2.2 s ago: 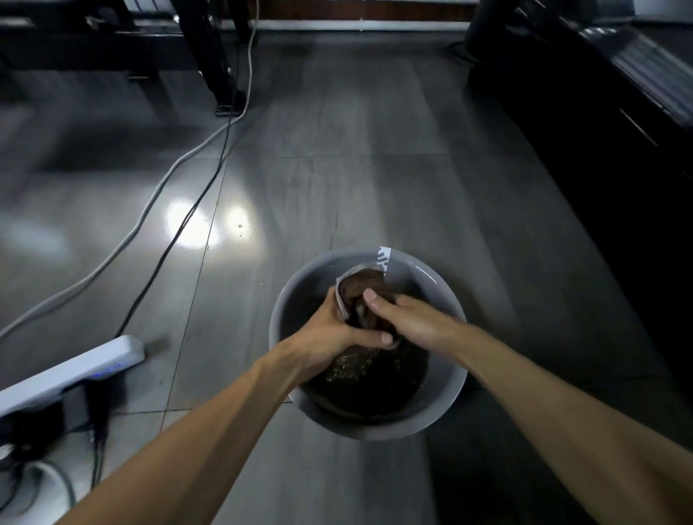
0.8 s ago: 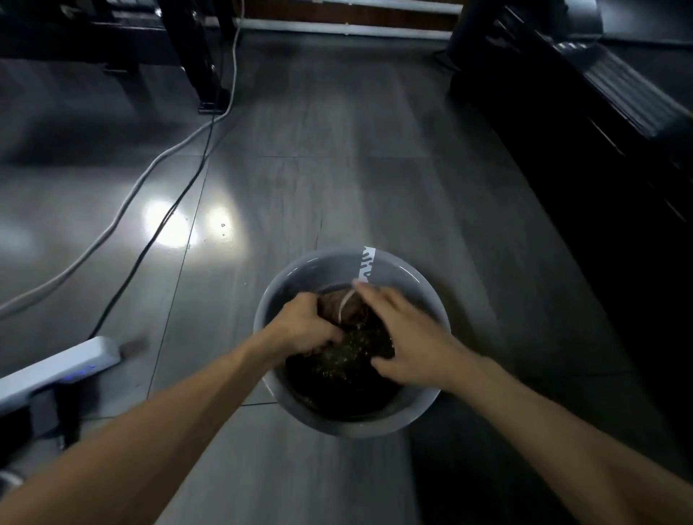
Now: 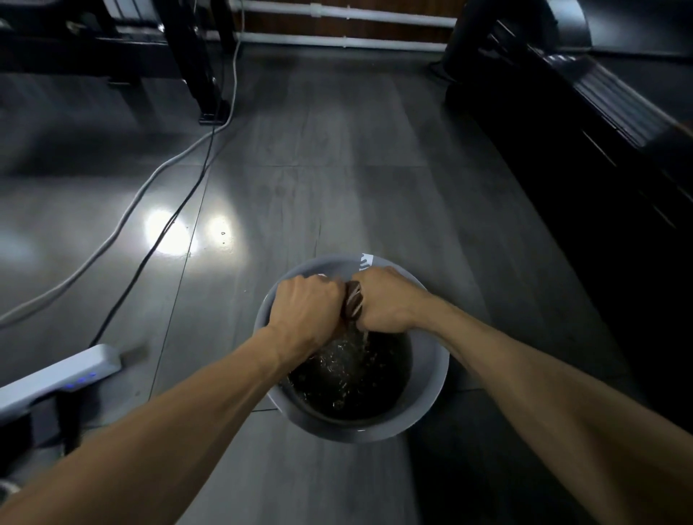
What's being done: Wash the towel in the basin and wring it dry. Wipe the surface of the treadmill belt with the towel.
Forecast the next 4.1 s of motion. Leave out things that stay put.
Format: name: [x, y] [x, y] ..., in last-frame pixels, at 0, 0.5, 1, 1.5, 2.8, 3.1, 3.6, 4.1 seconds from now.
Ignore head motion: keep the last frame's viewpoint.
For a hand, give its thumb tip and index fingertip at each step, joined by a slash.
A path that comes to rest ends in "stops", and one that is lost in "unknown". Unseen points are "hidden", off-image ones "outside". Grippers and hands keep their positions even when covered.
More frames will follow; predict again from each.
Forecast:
brown towel with white trim: [353, 300] [346, 307] [348, 310] [350, 300] [392, 263] [521, 312] hidden hidden
left hand: [334, 303]/[332, 289] [353, 348]/[338, 345] [338, 315]/[336, 309] [336, 297]/[329, 294] [363, 255]/[384, 244] [495, 328]/[498, 262] unknown
right hand: [362, 320]/[364, 313] [358, 330]/[333, 283] [360, 318]/[349, 292] [364, 315]/[366, 313] [404, 251]/[419, 236] [524, 239]/[524, 264] outside unknown

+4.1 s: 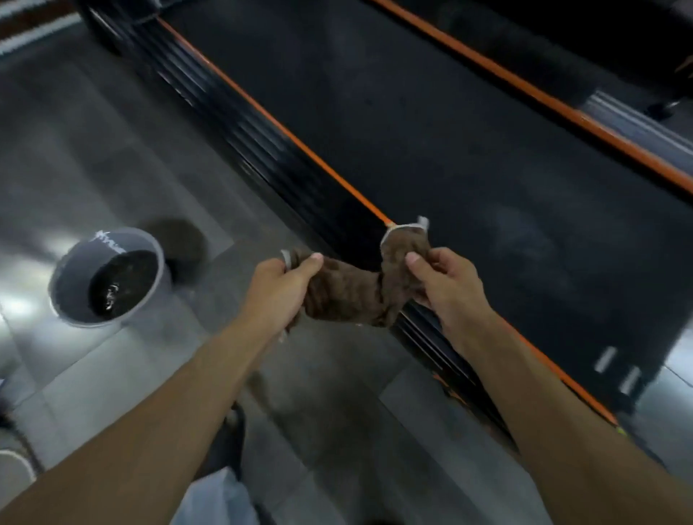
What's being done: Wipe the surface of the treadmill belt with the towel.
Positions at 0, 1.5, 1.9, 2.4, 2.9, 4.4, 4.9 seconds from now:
brown towel with white trim: [360, 290] outside [635, 297] [609, 343] [623, 359] [668, 355] [687, 322]
left hand: [321, 251]/[325, 278] outside [611, 327]/[592, 309] [615, 376]/[564, 341] [640, 412]/[576, 367] [650, 410]/[586, 362] [618, 383]/[575, 343]
right hand: [407, 256]/[406, 261] outside/[692, 263] [626, 295]/[619, 265] [603, 381]/[572, 368] [623, 399]/[591, 387] [675, 378]/[650, 356] outside/[677, 317]

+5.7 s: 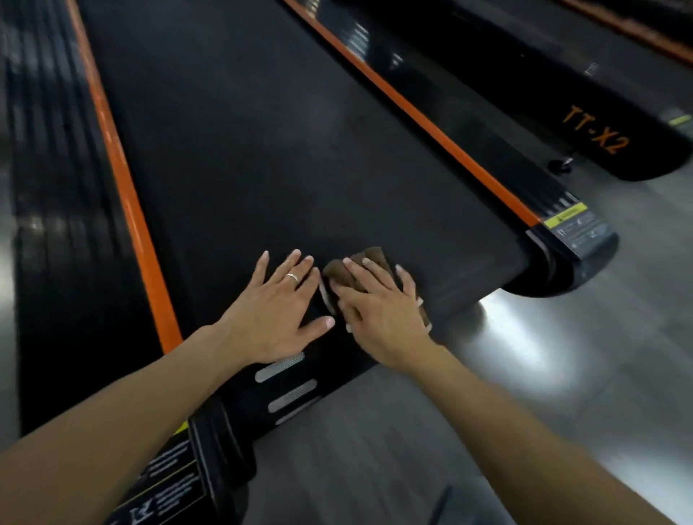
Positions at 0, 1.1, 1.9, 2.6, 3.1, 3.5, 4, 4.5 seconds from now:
brown towel with white trim: [366, 279] [482, 259] [457, 247] [487, 211] [442, 194] [370, 218] [347, 210] [358, 183]
left hand: [333, 317]/[318, 264] [401, 316]/[382, 249] [423, 281]/[396, 219] [425, 261]/[378, 213] [362, 276]/[310, 224] [327, 274]/[274, 223] [316, 265]/[263, 212] [319, 266]/[263, 210]
right hand: [344, 307]/[330, 290] [476, 271]/[464, 248] [458, 273]/[426, 257] [481, 211]/[464, 196] [449, 212]/[428, 198] [391, 232]/[357, 224] [367, 219]/[334, 213] [372, 193]/[346, 180]

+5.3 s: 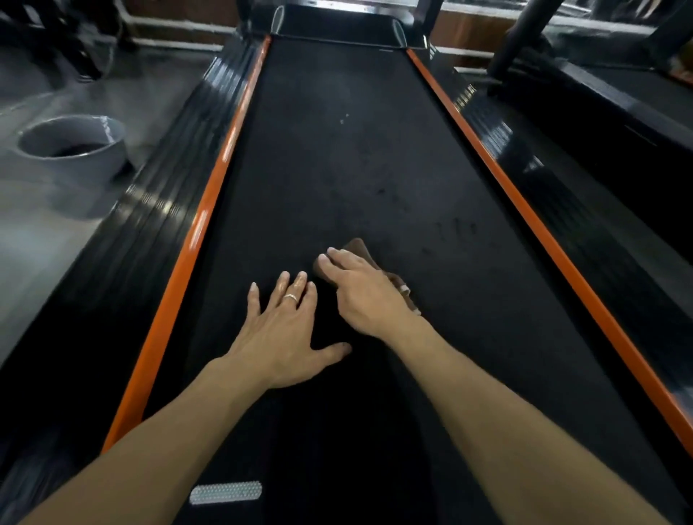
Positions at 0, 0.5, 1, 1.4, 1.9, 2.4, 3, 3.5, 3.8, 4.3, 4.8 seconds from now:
brown towel with white trim: [361, 268] [415, 271] [564, 353] [582, 389] [552, 367] [533, 281] [522, 264] [452, 243] [474, 225] [484, 226] [437, 219]
left hand: [348, 341]/[312, 275] [386, 335]/[351, 272] [514, 355]/[472, 289] [505, 353]/[468, 287] [489, 359]/[455, 294] [479, 329]/[444, 274] [453, 301]/[423, 253] [428, 293]/[398, 246] [398, 295]/[360, 243] [397, 297]/[357, 244] [365, 298]/[319, 240]
right hand: [350, 288]/[329, 259] [426, 288]/[399, 257] [571, 417]/[566, 337] [588, 425]/[568, 369] [572, 388]/[545, 350] [514, 307]/[503, 268] [503, 283]/[492, 261] [429, 269]/[419, 232] [455, 237]/[452, 219] [467, 242]/[466, 230] [421, 233]/[416, 228]

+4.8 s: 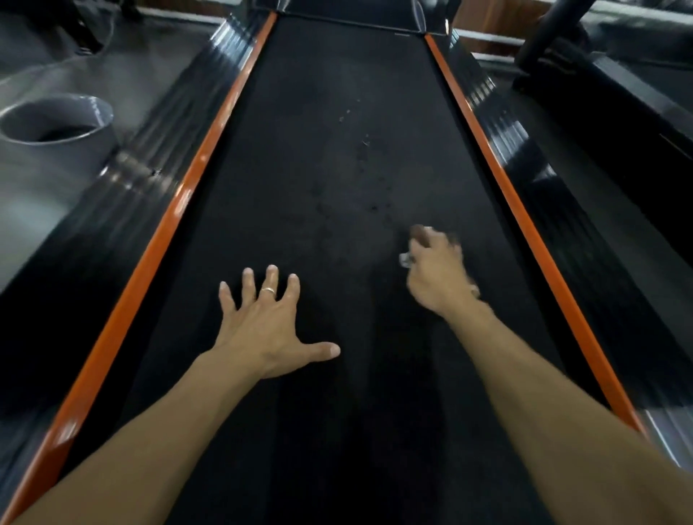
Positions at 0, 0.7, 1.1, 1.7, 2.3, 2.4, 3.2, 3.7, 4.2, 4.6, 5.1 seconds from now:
brown towel with white trim: [431, 249] [315, 236] [355, 237] [402, 237] [434, 308] [458, 269] [496, 314] [476, 302] outside [485, 406] outside
left hand: [336, 344]/[292, 268] [335, 345]/[290, 267] [338, 343]/[291, 266] [388, 331]/[352, 264] [389, 329]/[353, 264] [391, 329]/[354, 265] [426, 340]/[408, 286] [420, 346]/[397, 285] [399, 387]/[376, 317] [446, 500]/[429, 391] outside
right hand: [410, 265]/[406, 255] [320, 258]/[303, 247] [352, 257]/[345, 233] [404, 260]/[386, 234] [449, 323]/[417, 297] [473, 286]/[449, 259] [499, 337]/[480, 307] [496, 310]/[468, 283] outside [513, 458]/[465, 409] outside

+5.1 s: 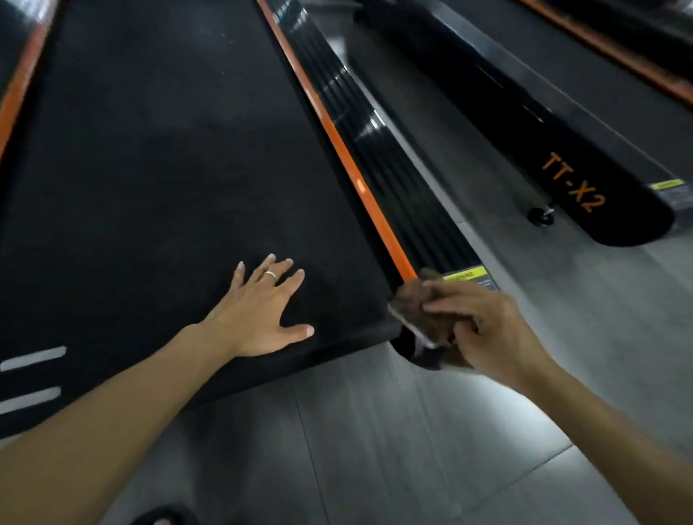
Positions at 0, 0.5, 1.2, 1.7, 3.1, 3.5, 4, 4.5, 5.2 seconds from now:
brown towel with white trim: [427, 314] [410, 216] [397, 189] [363, 140] [315, 83] [277, 105] [269, 87] [276, 103] [265, 94]
left hand: [314, 324]/[303, 264] [366, 280]/[348, 232] [375, 232]/[342, 196] [356, 190]/[313, 180] [311, 135]/[274, 126] [286, 144]/[234, 134] [283, 136]/[231, 134] [266, 128]/[210, 127] [267, 128]/[210, 128]
right hand: [470, 321]/[427, 307] [400, 232]/[390, 213] [397, 214]/[380, 201] [373, 154]/[350, 153] [322, 88]/[308, 96] [285, 103]/[259, 91] [284, 96]/[266, 95] [287, 104]/[273, 107] [264, 91]/[259, 89]

